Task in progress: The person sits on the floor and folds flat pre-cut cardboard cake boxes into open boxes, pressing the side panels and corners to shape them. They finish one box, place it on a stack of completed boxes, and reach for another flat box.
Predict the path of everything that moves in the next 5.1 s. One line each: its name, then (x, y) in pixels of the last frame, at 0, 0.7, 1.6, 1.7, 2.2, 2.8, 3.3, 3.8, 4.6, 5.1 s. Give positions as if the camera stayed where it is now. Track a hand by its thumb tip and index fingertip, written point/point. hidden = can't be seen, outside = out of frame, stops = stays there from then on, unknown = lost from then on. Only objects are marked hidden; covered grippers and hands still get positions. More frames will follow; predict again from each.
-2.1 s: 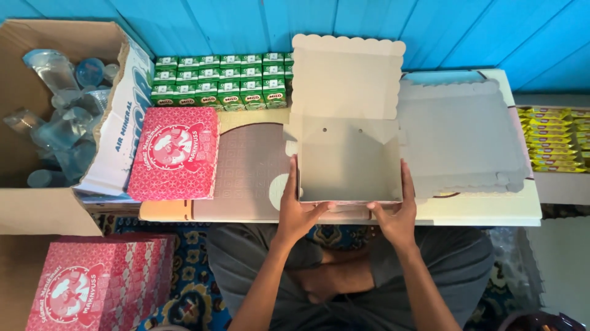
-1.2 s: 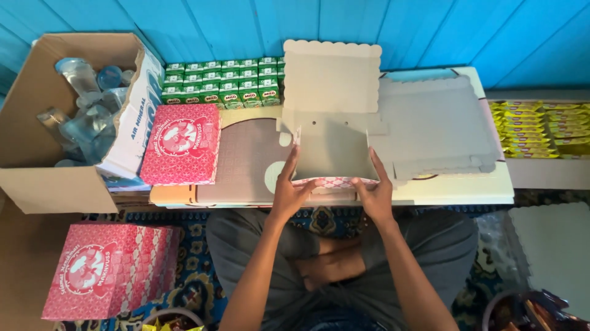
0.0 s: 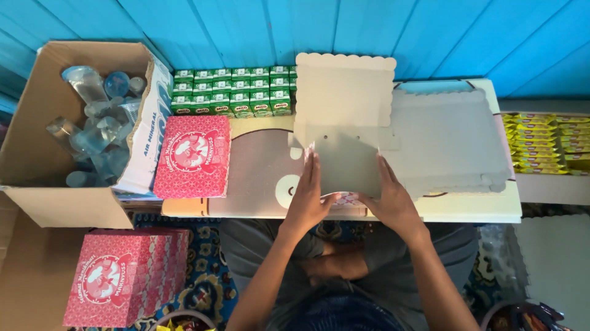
left hand: (343, 192)/(317, 151) (341, 195)/(313, 152) (294, 138)/(290, 132) (293, 138)/(292, 134) (309, 135)/(303, 129) (303, 149)/(302, 128) (307, 152)/(308, 133) (311, 144)/(306, 140) (308, 142)/(302, 149) (309, 141)/(297, 141)
right hand: (356, 194)/(380, 154) (360, 198)/(388, 153) (405, 141)/(405, 135) (403, 140)/(403, 137) (395, 135)/(395, 127) (394, 143)/(392, 126) (392, 144)/(387, 130) (388, 135)/(384, 137) (388, 139)/(390, 145) (389, 136)/(392, 138)

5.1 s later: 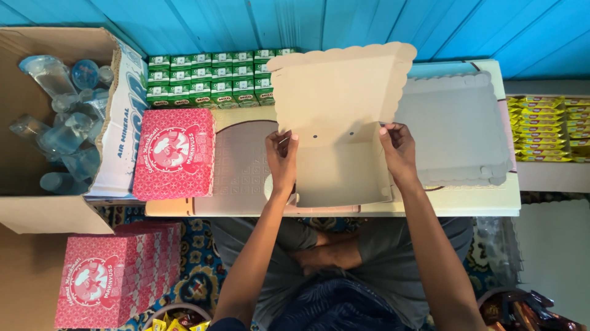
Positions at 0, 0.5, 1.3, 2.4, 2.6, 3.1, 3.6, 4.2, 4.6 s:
pink scalloped cardboard cake box with plain interior: (337, 134) (338, 140) (340, 169) (340, 163) (338, 163) (337, 162) (339, 163) (340, 157) (339, 153)
left hand: (297, 136)/(284, 134) (293, 137)/(285, 136) (302, 151)/(304, 142) (291, 143)/(293, 137) (290, 145)/(290, 138) (289, 144)/(291, 140) (289, 145)/(297, 141) (285, 151)/(285, 152) (286, 149)/(289, 156)
right hand: (383, 129)/(385, 129) (386, 128)/(387, 127) (386, 142)/(374, 132) (378, 137)/(394, 132) (398, 150)/(411, 137) (313, 167)/(318, 173) (285, 151)/(298, 160) (292, 147)/(301, 149) (299, 144)/(303, 145)

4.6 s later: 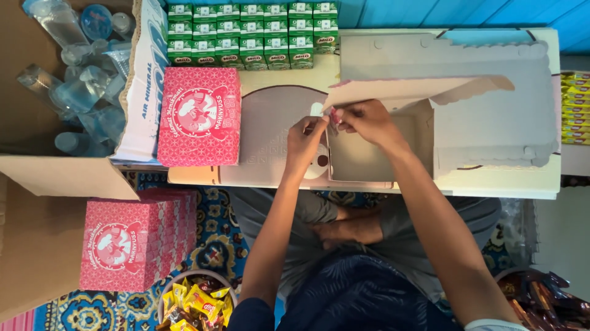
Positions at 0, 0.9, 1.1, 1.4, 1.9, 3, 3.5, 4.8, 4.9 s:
pink scalloped cardboard cake box with plain interior: (383, 125) (383, 114) stops
left hand: (327, 118)/(326, 125) (328, 121)/(328, 123) (329, 122)/(328, 124) (330, 122)/(331, 124) (330, 121)/(331, 124) (329, 118)/(330, 123) (324, 119)/(327, 125) (332, 125)/(331, 116) (336, 128)/(330, 117)

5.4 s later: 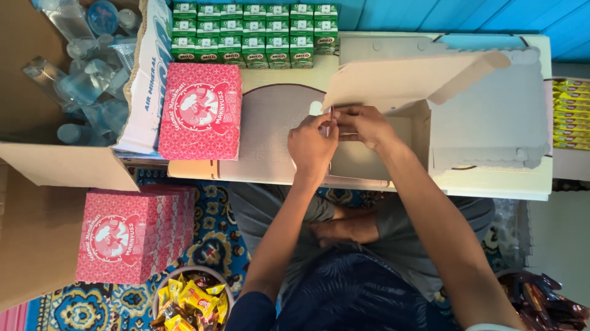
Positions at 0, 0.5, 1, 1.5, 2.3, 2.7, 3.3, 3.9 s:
pink scalloped cardboard cake box with plain interior: (383, 117) (383, 116) (381, 115) (382, 118) (384, 141) (382, 128) (381, 117) (383, 115)
left hand: (332, 124)/(331, 118) (333, 123)/(331, 115) (331, 123)/(330, 115) (334, 125)/(328, 115) (335, 121)/(328, 128) (324, 121)/(320, 129) (327, 119)/(323, 126) (347, 191)/(326, 116)
right hand: (332, 115)/(334, 113) (335, 115)/(334, 108) (333, 115)/(332, 108) (337, 114)/(334, 105) (451, 143)/(465, 126) (455, 103)/(468, 79) (449, 96)/(468, 67) (439, 98)/(460, 70)

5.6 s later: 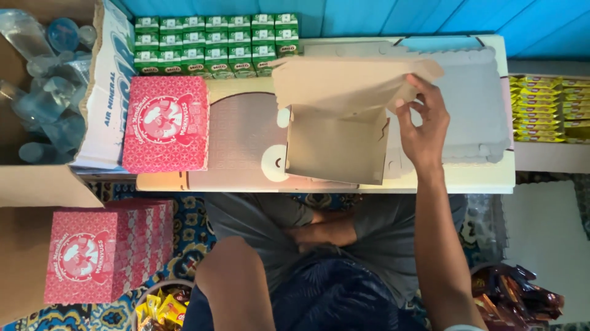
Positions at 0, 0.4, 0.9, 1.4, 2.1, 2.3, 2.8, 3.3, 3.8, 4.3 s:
right hand: (400, 97)/(408, 75) (402, 99)/(408, 79) (403, 103)/(409, 82) (408, 102)/(407, 88) (415, 98)/(413, 86) (418, 104)/(418, 94) (382, 133)/(378, 134) (385, 132)/(376, 134) (385, 130)/(374, 135) (381, 129)/(376, 141)

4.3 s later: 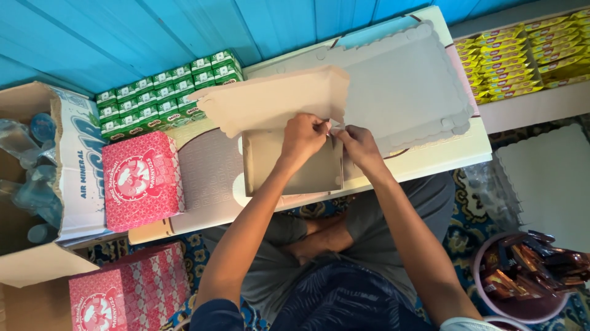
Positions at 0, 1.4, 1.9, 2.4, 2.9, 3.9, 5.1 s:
left hand: (326, 127)/(323, 128) (326, 128)/(324, 129) (325, 132)/(325, 129) (325, 134)/(325, 131) (327, 135)/(325, 133) (326, 141)/(324, 137) (243, 155)/(247, 159)
right hand: (337, 133)/(338, 145) (332, 131)/(333, 143) (332, 132)/(335, 144) (340, 136)/(340, 140) (340, 136)/(337, 138) (327, 152)/(332, 142) (331, 134)/(330, 129)

